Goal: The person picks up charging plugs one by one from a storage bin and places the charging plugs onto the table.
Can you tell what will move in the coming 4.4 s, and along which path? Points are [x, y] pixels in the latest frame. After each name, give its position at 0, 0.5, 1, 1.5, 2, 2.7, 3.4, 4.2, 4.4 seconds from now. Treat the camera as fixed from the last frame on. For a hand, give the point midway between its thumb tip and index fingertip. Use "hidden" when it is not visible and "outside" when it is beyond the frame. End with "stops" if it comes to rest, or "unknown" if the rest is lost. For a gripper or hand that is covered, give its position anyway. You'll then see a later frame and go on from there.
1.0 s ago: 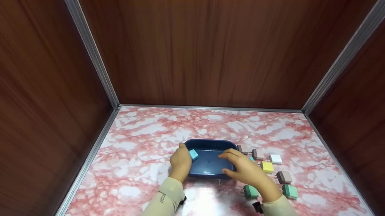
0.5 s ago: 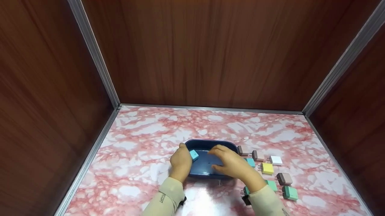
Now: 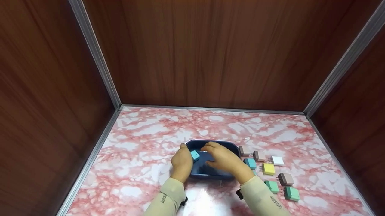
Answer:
blue charging plug: [195, 155] [195, 155] hidden hidden hidden [197, 161] [206, 163] [218, 162] [221, 161]
right hand: [206, 154] [201, 155] [194, 155] [194, 155] [194, 157] [198, 160] [207, 161] [217, 161] [220, 160]

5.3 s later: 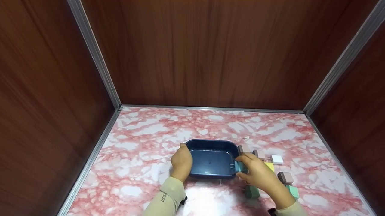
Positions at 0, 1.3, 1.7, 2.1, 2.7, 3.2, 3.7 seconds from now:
blue charging plug: [240, 167] [263, 185] [268, 192] [272, 197] [273, 201] stops
right hand: [239, 165] [261, 184] [267, 191] [270, 196] [271, 199] stops

